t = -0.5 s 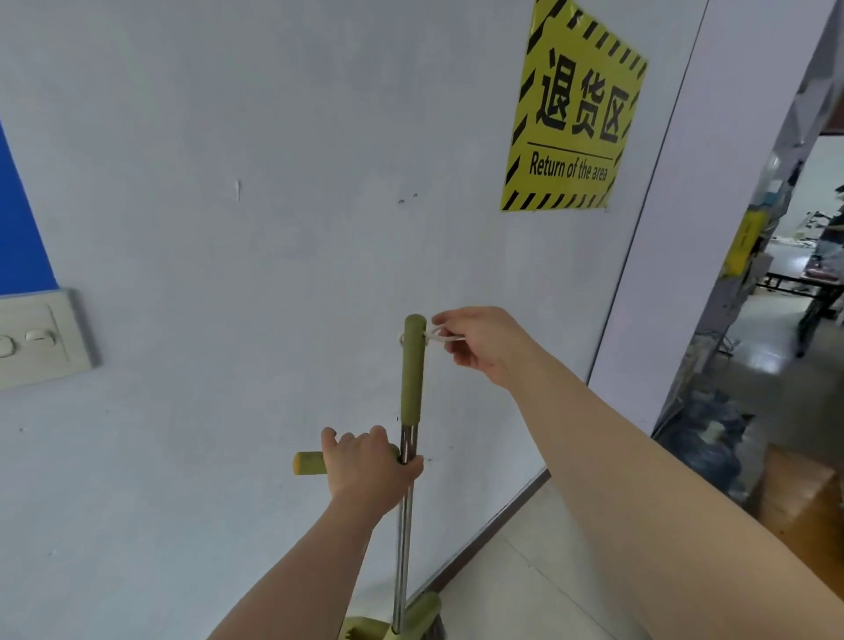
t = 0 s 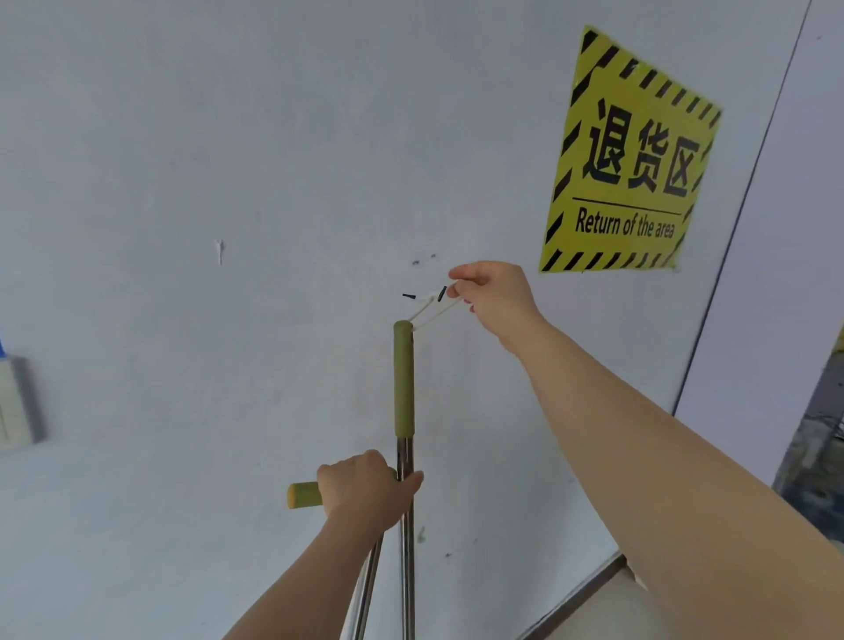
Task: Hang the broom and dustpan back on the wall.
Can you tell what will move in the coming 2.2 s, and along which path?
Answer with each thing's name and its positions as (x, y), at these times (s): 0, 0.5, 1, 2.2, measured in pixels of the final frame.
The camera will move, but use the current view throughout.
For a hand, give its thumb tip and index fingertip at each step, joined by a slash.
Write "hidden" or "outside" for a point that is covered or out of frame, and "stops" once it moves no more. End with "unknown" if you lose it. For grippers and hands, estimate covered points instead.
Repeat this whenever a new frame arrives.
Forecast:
green broom and dustpan set: (406, 475) (400, 439) (393, 455) (406, 476)
left hand: (418, 469)/(379, 489) (409, 432)/(376, 458) (402, 447)/(372, 467) (342, 464)/(344, 455)
right hand: (463, 287)/(448, 277) (427, 247)/(417, 244) (422, 267)/(415, 262) (447, 323)/(449, 328)

